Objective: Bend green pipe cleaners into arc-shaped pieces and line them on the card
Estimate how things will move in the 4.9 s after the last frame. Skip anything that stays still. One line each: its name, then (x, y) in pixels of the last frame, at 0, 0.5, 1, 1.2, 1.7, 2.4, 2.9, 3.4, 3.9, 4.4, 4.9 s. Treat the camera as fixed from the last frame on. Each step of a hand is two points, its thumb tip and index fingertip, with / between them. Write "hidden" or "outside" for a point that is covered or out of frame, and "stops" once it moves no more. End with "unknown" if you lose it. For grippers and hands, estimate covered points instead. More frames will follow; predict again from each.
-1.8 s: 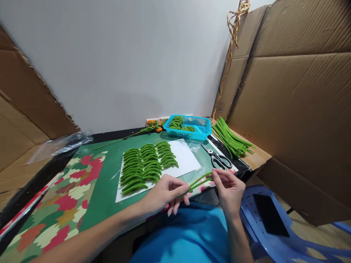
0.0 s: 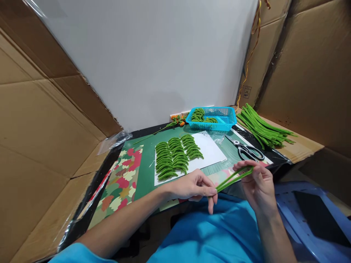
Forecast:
green pipe cleaner: (235, 178) (232, 180) (233, 184) (232, 188) (231, 190) (226, 188) (232, 181) (230, 183) (209, 191) (217, 182) (215, 181)
left hand: (220, 192)/(216, 207) (219, 195)/(214, 210) (217, 195)/(212, 208) (219, 200)/(212, 212) (217, 204)/(209, 218) (216, 204)/(208, 215) (217, 196)/(215, 206) (218, 198)/(215, 208) (218, 187)/(223, 194) (216, 183)/(216, 191) (217, 184)/(215, 189)
right hand: (258, 167)/(247, 162) (250, 164)/(242, 164) (255, 169)/(247, 177) (254, 175)/(250, 181) (248, 180)/(243, 176) (243, 176)/(237, 178) (249, 172)/(242, 169) (247, 168)/(240, 170) (228, 173)/(222, 173) (251, 161)/(248, 154) (245, 156)/(248, 150)

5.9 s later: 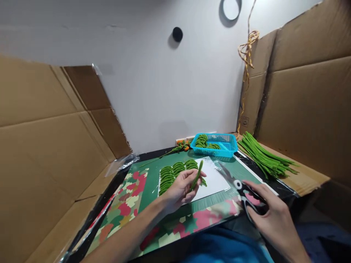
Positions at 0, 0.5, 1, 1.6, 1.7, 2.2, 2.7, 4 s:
green pipe cleaner: (196, 180) (208, 130) (228, 163) (239, 176) (242, 179) (248, 181) (251, 186) (246, 185)
black and white scissors: (242, 191) (253, 210) (250, 219) (244, 220) (245, 220) (247, 211) (247, 204) (245, 202)
left hand: (200, 171)/(204, 178) (213, 133)/(214, 138) (230, 167)/(221, 175) (227, 181)/(230, 185) (229, 183)/(232, 186) (225, 185)/(241, 189) (238, 196)/(239, 193) (229, 183)/(234, 189)
right hand: (247, 200)/(244, 182) (286, 248)/(221, 212) (236, 224)/(223, 230) (241, 218)/(227, 225) (242, 213)/(229, 221) (248, 214)/(229, 213) (242, 206)/(227, 202) (258, 214)/(232, 209)

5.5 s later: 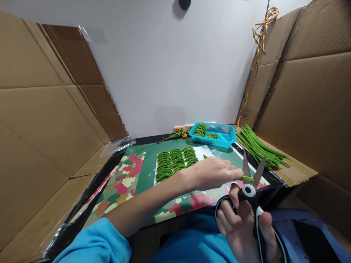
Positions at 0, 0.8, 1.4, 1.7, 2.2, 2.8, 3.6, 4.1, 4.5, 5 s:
green pipe cleaner: (247, 178) (251, 183) (251, 182) (251, 182) (251, 183) (251, 184) (252, 182) (254, 184) stops
black and white scissors: (248, 194) (252, 199) (252, 198) (252, 198) (252, 199) (251, 200) (252, 196) (255, 199) stops
left hand: (230, 174)/(232, 180) (234, 176)/(238, 182) (234, 177)/(236, 181) (233, 177)/(236, 182) (233, 178)/(235, 183) (234, 178)/(237, 183) (231, 178)/(235, 185) (235, 181)/(237, 188) (238, 185)/(237, 189) (234, 183)/(241, 192)
right hand: (268, 211)/(239, 212) (267, 219)/(243, 220) (256, 221)/(244, 220) (257, 224)/(245, 219) (255, 223)/(245, 221) (253, 222)/(243, 221) (252, 217)/(245, 217) (267, 218)/(247, 219) (254, 218)/(244, 213) (250, 227)/(245, 217)

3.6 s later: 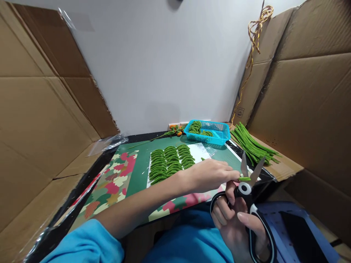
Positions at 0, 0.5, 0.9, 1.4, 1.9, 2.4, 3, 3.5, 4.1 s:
black and white scissors: (244, 192) (247, 195) (246, 194) (247, 196) (246, 197) (247, 194) (245, 195) (249, 200) (253, 193)
left hand: (225, 176)/(229, 183) (229, 179)/(230, 185) (231, 182)/(230, 186) (228, 180)/(234, 188) (228, 182)/(234, 189) (226, 181)/(230, 190) (220, 180)/(227, 189) (228, 187)/(237, 195) (227, 178)/(230, 185)
right hand: (244, 213)/(238, 213) (258, 213)/(239, 215) (246, 214)/(237, 209) (242, 222)/(237, 213) (242, 216)/(236, 213) (258, 208)/(241, 217) (242, 216)/(236, 212) (242, 221)/(235, 216) (239, 202)/(238, 207)

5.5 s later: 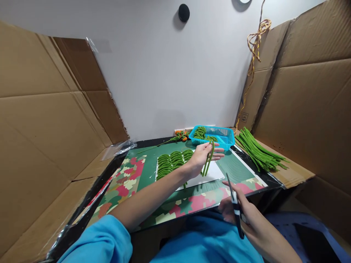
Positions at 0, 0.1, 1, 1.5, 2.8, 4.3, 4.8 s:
green pipe cleaner: (207, 160) (206, 161) (212, 155) (211, 157) hidden (225, 175) (225, 169)
short green pipe cleaner piece: (211, 159) (211, 169) (215, 183) stops
black and white scissors: (236, 205) (235, 198) (242, 181) (230, 175) (228, 179) stops
left hand: (212, 143)/(219, 146) (212, 144)/(219, 146) (219, 142)/(224, 155) (222, 147)/(215, 149) (236, 200)/(231, 198) (224, 175)/(219, 180) (221, 168)/(219, 173)
right hand: (229, 212)/(223, 183) (231, 207)/(225, 181) (248, 188)/(247, 180) (238, 179)/(233, 170) (233, 193)/(230, 197) unknown

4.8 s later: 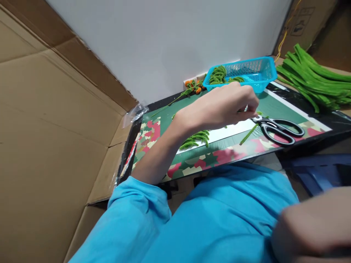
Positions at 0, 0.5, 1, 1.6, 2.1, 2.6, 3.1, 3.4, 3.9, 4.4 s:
green pipe cleaner: (257, 113) (266, 118) (284, 103) (269, 105) (275, 105) (280, 103) (290, 93) (284, 98) (274, 97) (280, 97)
left hand: (251, 113)/(246, 121) (263, 117)/(265, 122) (276, 109)/(282, 112) (270, 105)/(251, 121) (280, 109)/(275, 119) (286, 107)/(272, 121) (283, 103)/(263, 117) (276, 108)/(245, 127) (277, 100)/(274, 109) (277, 104)/(270, 115)

